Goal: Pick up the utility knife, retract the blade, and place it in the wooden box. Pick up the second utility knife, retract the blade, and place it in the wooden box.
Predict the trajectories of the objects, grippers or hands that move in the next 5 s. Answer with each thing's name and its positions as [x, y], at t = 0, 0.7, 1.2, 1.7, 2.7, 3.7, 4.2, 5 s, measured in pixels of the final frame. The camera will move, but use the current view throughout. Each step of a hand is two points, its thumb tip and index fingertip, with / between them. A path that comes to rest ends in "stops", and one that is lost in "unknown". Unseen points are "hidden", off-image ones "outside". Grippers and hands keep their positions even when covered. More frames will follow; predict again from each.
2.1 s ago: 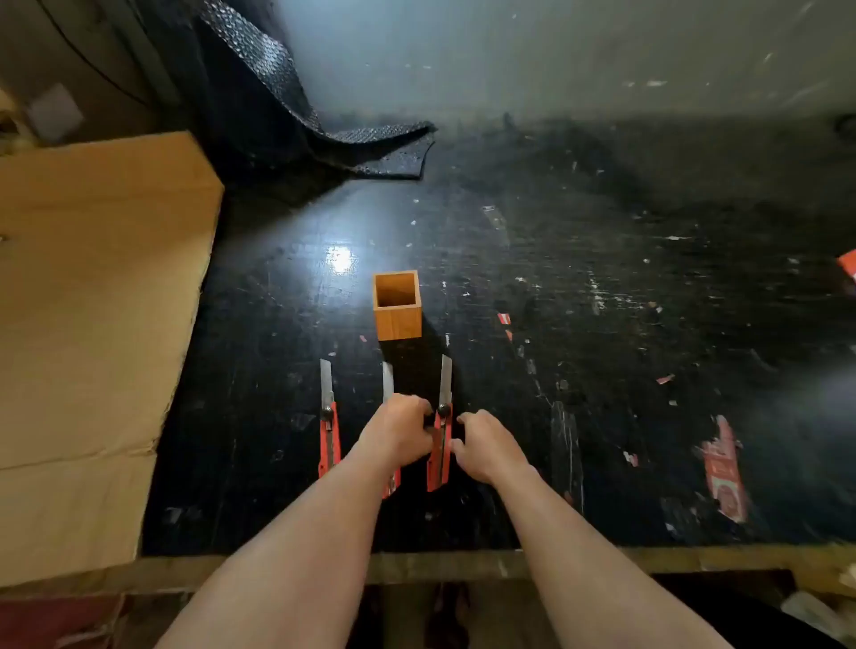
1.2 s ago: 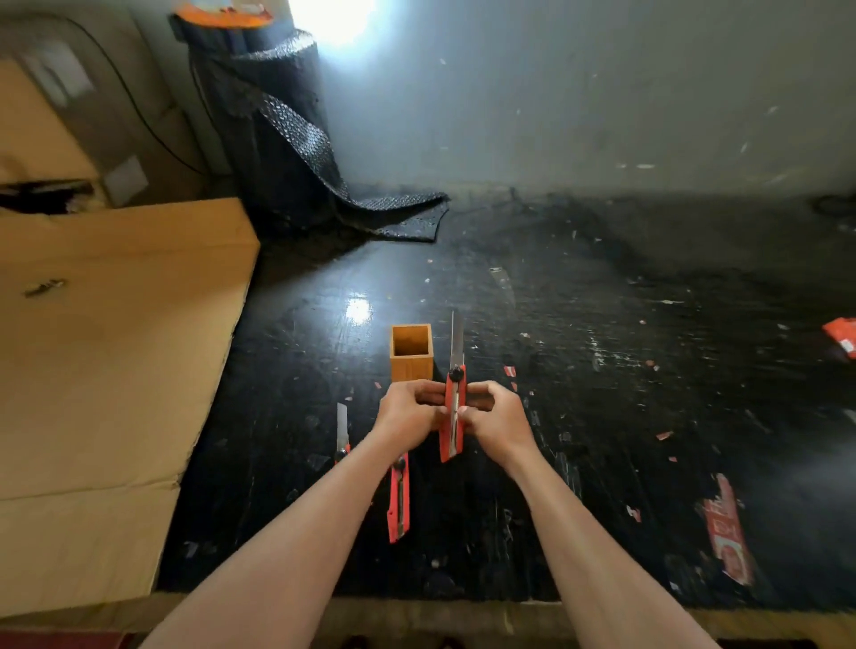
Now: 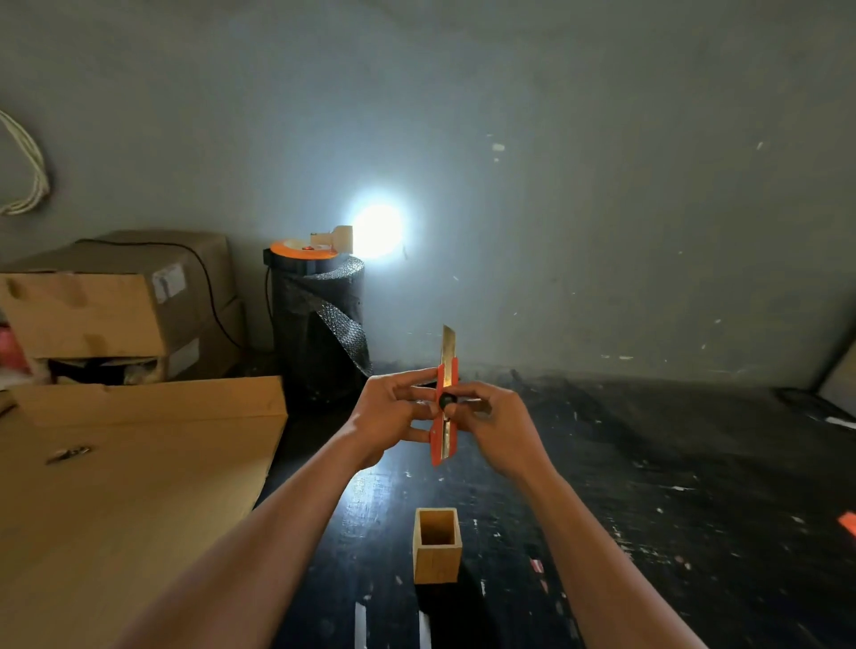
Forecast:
red utility knife: [445, 405] [449, 399] [451, 393] [455, 394] [456, 427] [445, 514] [447, 520] [447, 520]
red utility knife: [424, 634] [424, 634] [424, 634] [424, 634] [424, 634] [424, 634] [424, 634] outside
left hand: [432, 415]/[443, 376] [438, 403]/[442, 365] [441, 396]/[445, 358] [447, 399]/[450, 361] [443, 438]/[446, 407] [440, 539]/[419, 499] [425, 572]/[419, 541] outside
right hand: [451, 400]/[444, 390] [448, 428]/[444, 414] [444, 424]/[447, 411] [447, 420]/[455, 413] [456, 417]/[458, 404] [455, 494]/[451, 492] [461, 525]/[460, 516] outside

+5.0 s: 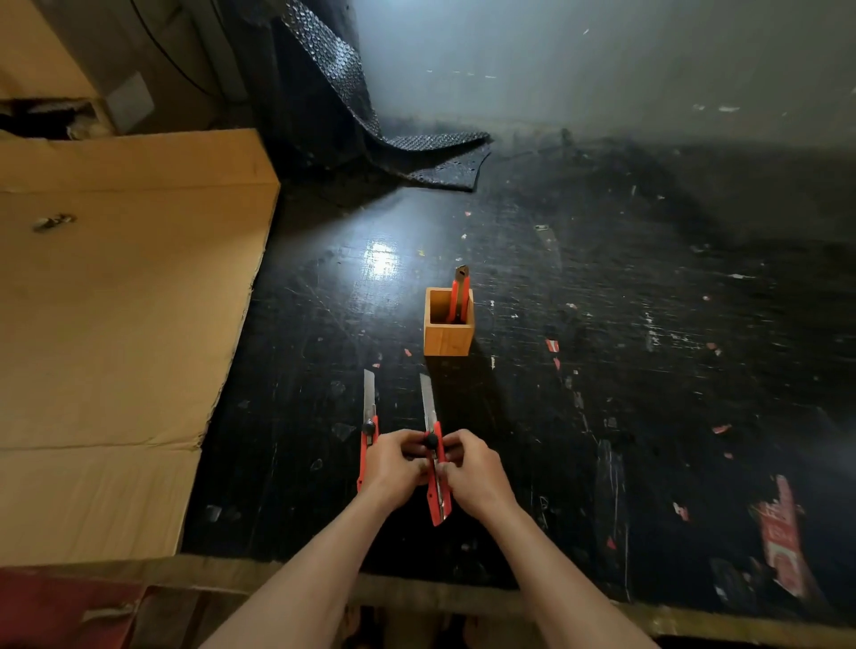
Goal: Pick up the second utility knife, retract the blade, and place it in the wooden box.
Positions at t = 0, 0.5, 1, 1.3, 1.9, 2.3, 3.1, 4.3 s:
red utility knife: [435, 458] [434, 359] [453, 194] [469, 169] [469, 155] [471, 137] [486, 128] [479, 180]
left hand: [425, 463]/[429, 437] [430, 351]/[436, 322] [446, 225]/[456, 160] [457, 196]/[465, 131] [451, 169]/[468, 105] [458, 155]/[471, 90] [466, 145]/[476, 69] [462, 191]/[476, 129]
right hand: [438, 460]/[435, 443] [450, 355]/[449, 334] [467, 192]/[478, 161] [485, 133]/[471, 101] [482, 175]/[470, 142] [466, 221]/[463, 189] [469, 214]/[468, 177] [480, 151]/[493, 107]

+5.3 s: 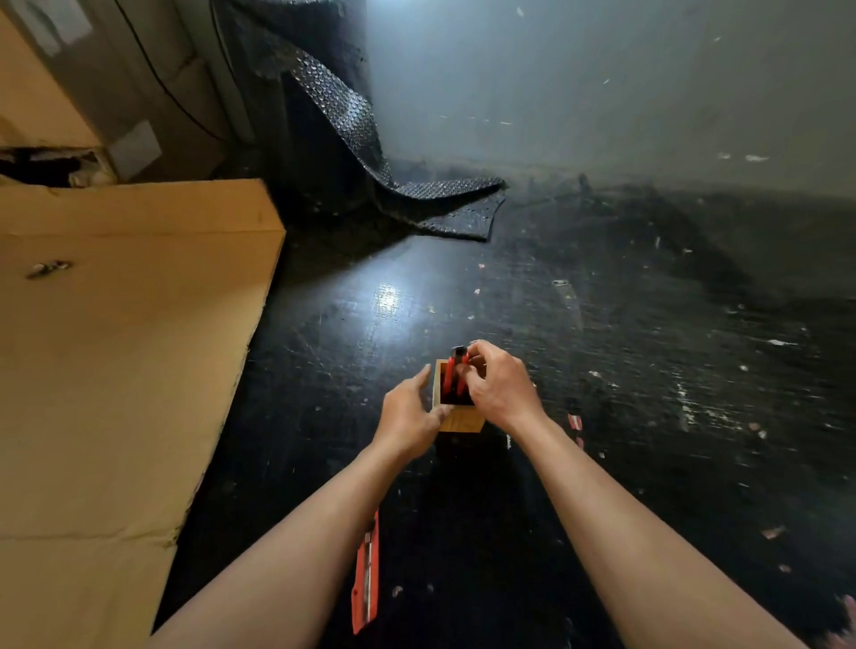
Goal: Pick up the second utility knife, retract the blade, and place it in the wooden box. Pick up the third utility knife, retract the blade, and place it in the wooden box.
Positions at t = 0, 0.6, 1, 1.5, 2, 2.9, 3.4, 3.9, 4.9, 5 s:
red utility knife: [366, 559] [366, 559] [366, 559] [350, 567] [375, 576] [507, 385] [531, 388] [514, 376] [515, 365] [505, 364]
left hand: [453, 407]/[426, 361] [445, 406]/[434, 367] [392, 480]/[390, 441] [354, 580]/[360, 547] [377, 566]/[395, 544] [474, 374]/[492, 295] [480, 376]/[508, 295] [480, 349]/[505, 266] [491, 312]/[514, 254] [484, 313]/[510, 256]
right hand: [461, 363]/[461, 362] [472, 358]/[472, 348] [427, 452]/[424, 436] [358, 586]/[361, 553] [394, 590]/[392, 552] [524, 317]/[543, 241] [535, 284]/[522, 241] [509, 326]/[502, 284] [512, 342]/[502, 310] [505, 347]/[495, 316]

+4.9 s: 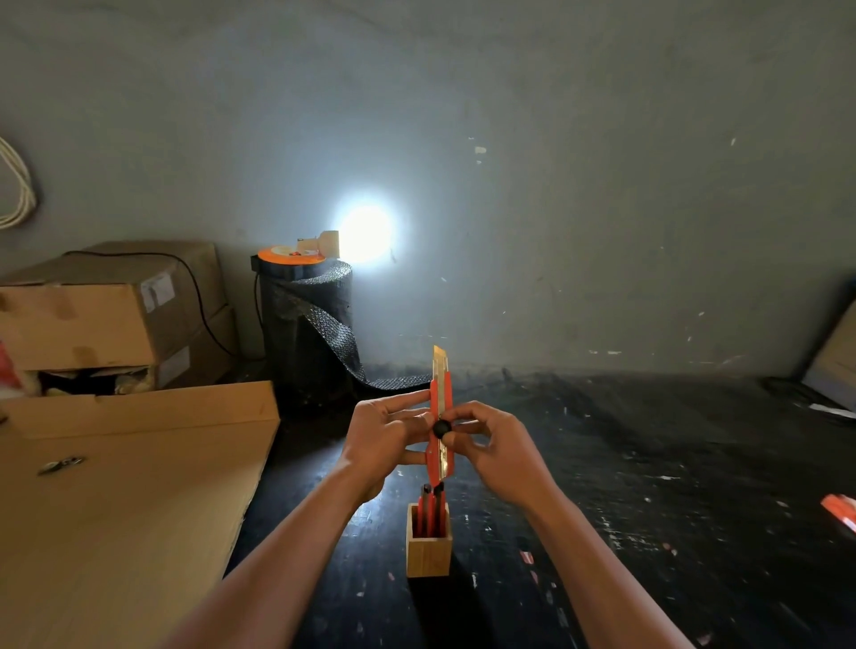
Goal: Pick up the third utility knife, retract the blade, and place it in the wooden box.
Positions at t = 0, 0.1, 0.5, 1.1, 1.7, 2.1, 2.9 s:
red utility knife: [440, 422] [437, 423] [432, 417] [436, 404] [431, 401] [436, 427] [440, 494]
left hand: [434, 419]/[441, 393] [431, 421]/[440, 395] [423, 415]/[430, 386] [430, 407]/[438, 374] [424, 404]/[431, 367] [431, 431]/[432, 396] [428, 530]/[405, 496]
right hand: [445, 434]/[439, 419] [443, 438]/[437, 423] [433, 449]/[429, 431] [427, 437]/[437, 422] [430, 439]/[429, 424] [438, 425]/[447, 397] [443, 485]/[442, 483]

